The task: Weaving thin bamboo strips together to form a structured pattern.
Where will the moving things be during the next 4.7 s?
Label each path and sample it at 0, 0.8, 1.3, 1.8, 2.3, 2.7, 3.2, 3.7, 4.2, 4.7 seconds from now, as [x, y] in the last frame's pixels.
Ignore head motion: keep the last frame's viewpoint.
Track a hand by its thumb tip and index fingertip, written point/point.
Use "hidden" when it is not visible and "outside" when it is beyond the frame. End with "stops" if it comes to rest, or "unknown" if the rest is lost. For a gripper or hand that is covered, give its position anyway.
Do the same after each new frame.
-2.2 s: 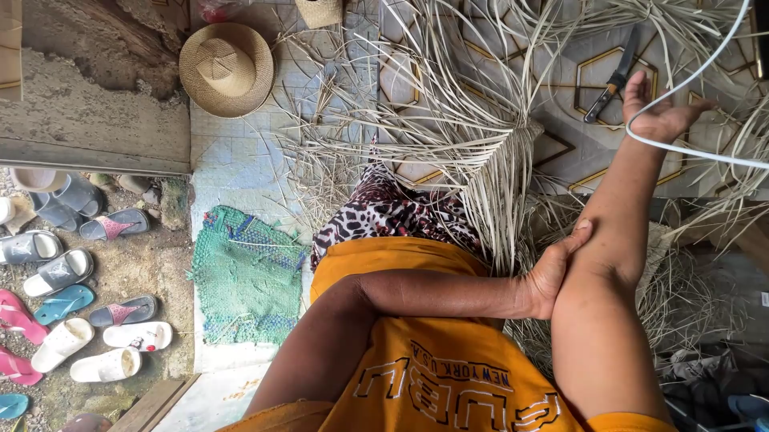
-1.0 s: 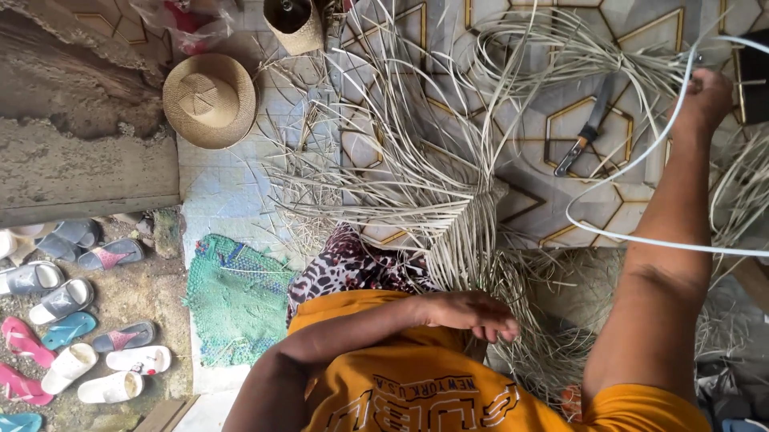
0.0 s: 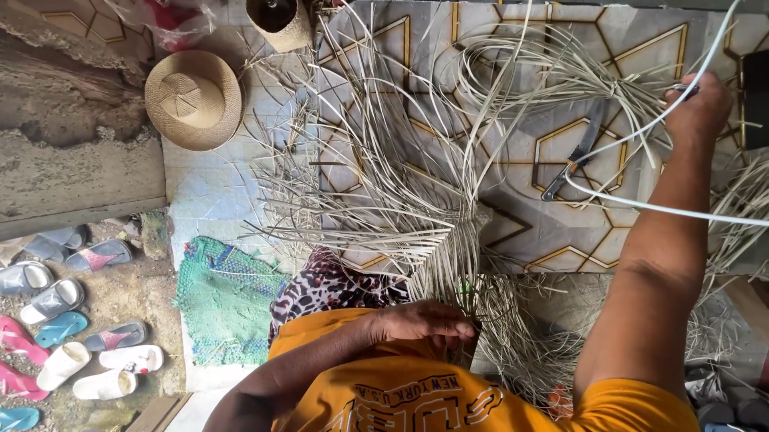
small blue-and-white candy wrapper: [686, 89] [690, 152] [471, 320] [463, 340] [464, 329] [468, 340] [463, 342] [476, 341] [470, 333] [461, 311]
left hand: [459, 331]/[471, 333] [447, 344]/[463, 351] [462, 347]/[464, 322] [442, 368]/[452, 356] [440, 324]/[433, 343] [444, 334]/[433, 350] [440, 337]/[433, 358] [446, 360]/[430, 363] [443, 363]/[430, 368] [442, 320]/[446, 312]
right hand: [677, 98]/[687, 85] [692, 165]/[706, 147] [476, 322]/[489, 305] [484, 334]/[471, 343] [483, 333]/[476, 328] [494, 348]/[484, 349] [484, 352]/[476, 350] [505, 344]/[499, 342] [491, 319]/[487, 322] [464, 327]/[461, 326]

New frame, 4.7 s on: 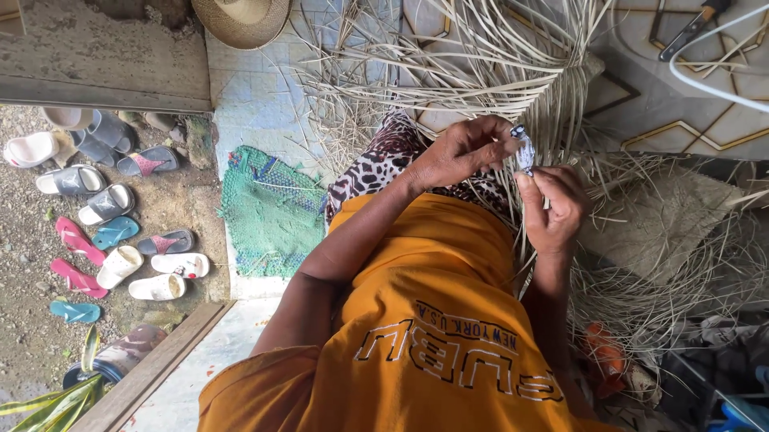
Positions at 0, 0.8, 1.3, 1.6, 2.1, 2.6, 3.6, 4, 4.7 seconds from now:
small blue-and-white candy wrapper: [524, 150] [518, 155] [523, 157] [532, 159] [556, 153] [572, 154] [565, 153] [717, 231] hidden
left hand: [506, 149]/[509, 148] [518, 166]/[525, 152] [528, 177]/[532, 150] [535, 172]/[543, 156] [560, 175]/[562, 153] [558, 171]/[569, 158] [532, 147]/[544, 131] [532, 112]/[539, 120] [526, 158]/[531, 164]
right hand: [525, 173]/[520, 174] [522, 176]/[528, 168] [528, 171]/[535, 159] [538, 170]/[541, 161] [560, 164]/[566, 155] [586, 161]/[583, 158] [565, 156]/[566, 158] [717, 238]/[717, 237] outside

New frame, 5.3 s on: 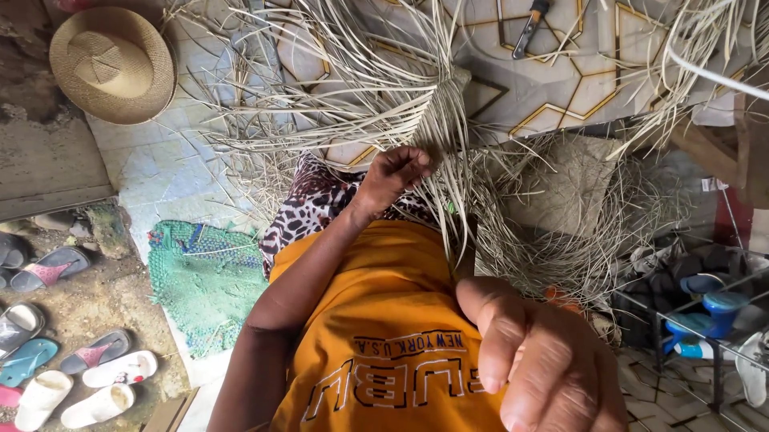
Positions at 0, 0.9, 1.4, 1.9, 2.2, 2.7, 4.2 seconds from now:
left hand: [423, 161]/[428, 162] [403, 151]/[410, 149] [404, 110]/[411, 108] [427, 84]/[433, 87] [428, 91]/[429, 103] [436, 99]/[432, 87] [318, 182]/[314, 187]
right hand: [559, 431]/outside [592, 175]/[602, 164] [581, 174]/[582, 169] [433, 137]/[472, 101] [413, 156]/[477, 108] [423, 156]/[466, 113] [472, 198]/[468, 169]

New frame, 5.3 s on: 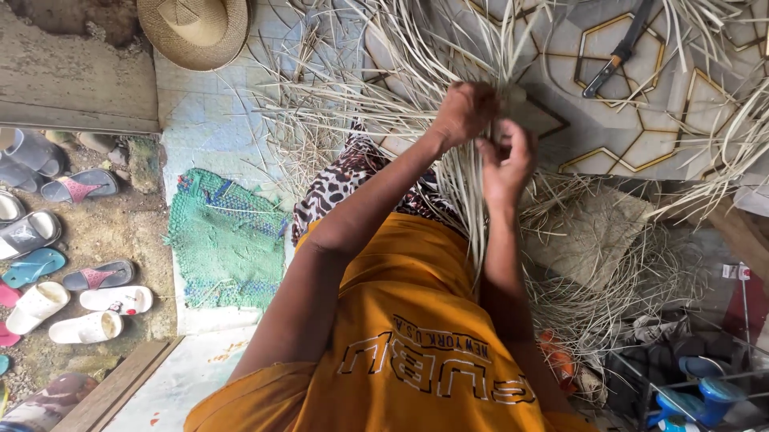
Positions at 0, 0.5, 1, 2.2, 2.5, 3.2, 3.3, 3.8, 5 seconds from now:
partly woven bamboo strip piece: [490, 118] [473, 148] [474, 147] [484, 131] [482, 126] [473, 133] [474, 134] [475, 141] [477, 141]
left hand: [502, 104]/[492, 113] [478, 143]/[470, 159] [485, 147]/[477, 143] [486, 126]/[483, 130] [477, 120]/[478, 118] [439, 141]/[438, 138] [443, 143]/[441, 145] [447, 145]/[449, 152] [451, 147]/[456, 142]
right hand: [480, 138]/[505, 121] [462, 172]/[459, 170] [465, 179]/[461, 180] [481, 133]/[486, 131] [459, 141]/[454, 138] [484, 135]/[474, 124] [482, 135]/[472, 124] [476, 150]/[468, 130] [466, 139]/[467, 134]

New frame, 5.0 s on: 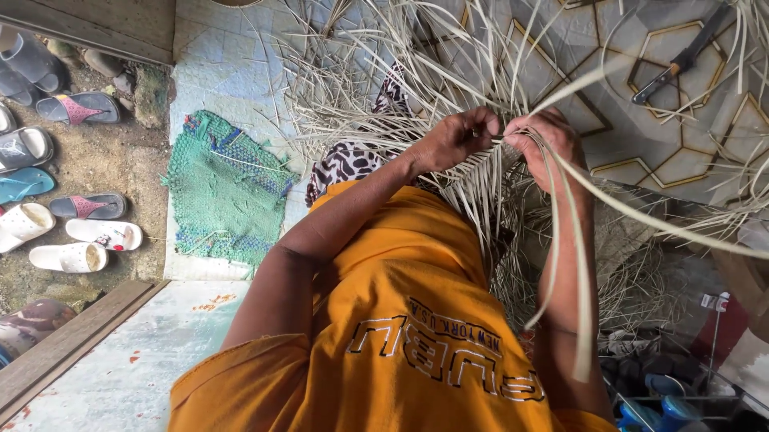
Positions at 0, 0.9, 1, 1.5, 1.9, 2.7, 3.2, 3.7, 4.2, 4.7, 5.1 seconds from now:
left hand: [490, 142]/[496, 138] [499, 140]/[503, 142] [501, 144]/[504, 146] [503, 136]/[504, 139] [509, 142]/[509, 154] [508, 139]/[503, 146] [508, 143]/[507, 149] [509, 133]/[503, 152] [516, 143]/[501, 159] [517, 140]/[513, 148] [517, 139]/[511, 140]
right hand: [508, 137]/[509, 132] [511, 144]/[511, 140] [510, 135]/[511, 129] [516, 147]/[516, 142] [517, 137]/[520, 130] [522, 142]/[521, 142] [518, 134]/[525, 130] [564, 187]/[544, 185] [511, 174]/[505, 173] [530, 135]/[519, 126] [524, 136]/[523, 129]

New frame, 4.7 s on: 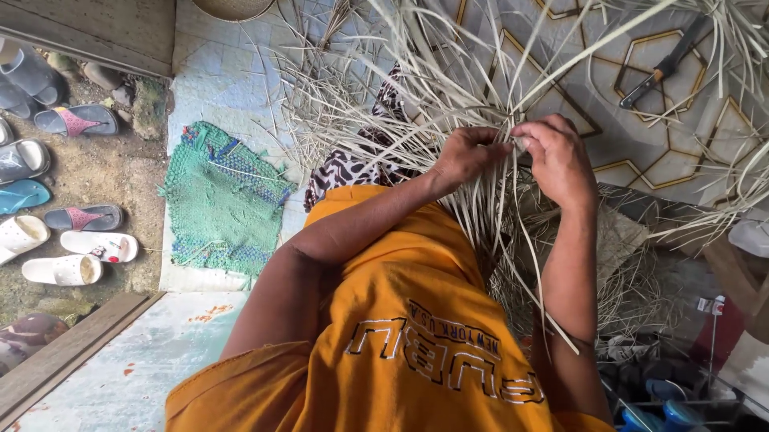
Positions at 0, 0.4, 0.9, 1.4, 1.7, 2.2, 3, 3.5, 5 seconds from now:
partly woven bamboo strip piece: [507, 143] [507, 141] [503, 139] [505, 146] [502, 153] [504, 154] [506, 159] [506, 156] [515, 151]
left hand: [512, 147]/[508, 155] [512, 147]/[506, 148] [507, 138]/[497, 146] [512, 134]/[495, 148] [488, 157]/[490, 154] [492, 155]/[492, 161] [499, 168]/[505, 169] [498, 158]/[504, 154] [510, 150]/[512, 153]
right hand: [524, 143]/[513, 134] [519, 144]/[518, 136] [506, 144]/[512, 143] [527, 149]/[522, 143] [523, 154]/[519, 144] [520, 161]/[518, 147] [510, 160]/[512, 149] [512, 158]/[517, 154] [518, 159]/[521, 156]

